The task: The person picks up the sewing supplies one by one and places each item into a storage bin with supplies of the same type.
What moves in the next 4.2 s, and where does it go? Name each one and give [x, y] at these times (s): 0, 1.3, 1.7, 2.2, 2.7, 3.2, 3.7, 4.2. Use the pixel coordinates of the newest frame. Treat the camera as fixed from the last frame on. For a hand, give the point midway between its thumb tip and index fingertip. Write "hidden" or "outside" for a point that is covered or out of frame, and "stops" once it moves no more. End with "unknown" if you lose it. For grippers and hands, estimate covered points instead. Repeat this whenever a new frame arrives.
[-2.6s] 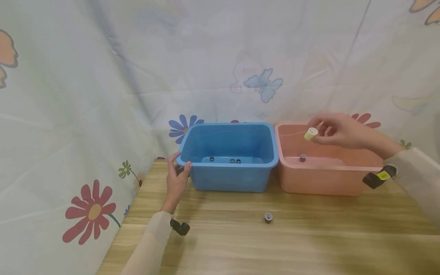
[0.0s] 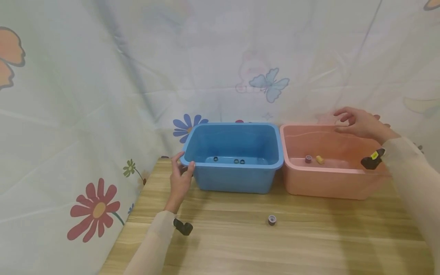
right hand: [325, 123] [317, 130] [314, 134] [312, 138] [300, 147] [292, 159] [280, 179] [274, 191]

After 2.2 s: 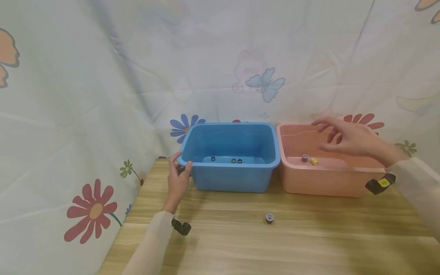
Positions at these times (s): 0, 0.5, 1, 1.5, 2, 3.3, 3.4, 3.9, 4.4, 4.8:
right hand: [308, 137] [296, 146] [289, 158] [277, 178] [271, 190] [264, 212] [264, 213] [265, 217] stops

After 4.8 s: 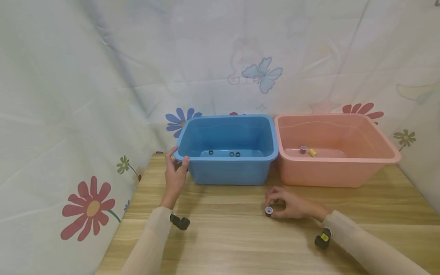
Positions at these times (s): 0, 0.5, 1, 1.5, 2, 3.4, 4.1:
dark thread spool: [269, 212] [270, 208] [272, 201] [277, 195] [282, 184] [305, 137] [316, 118]
right hand: [264, 210] [264, 207] [267, 201] [271, 195] [275, 184] [297, 141] [309, 121]

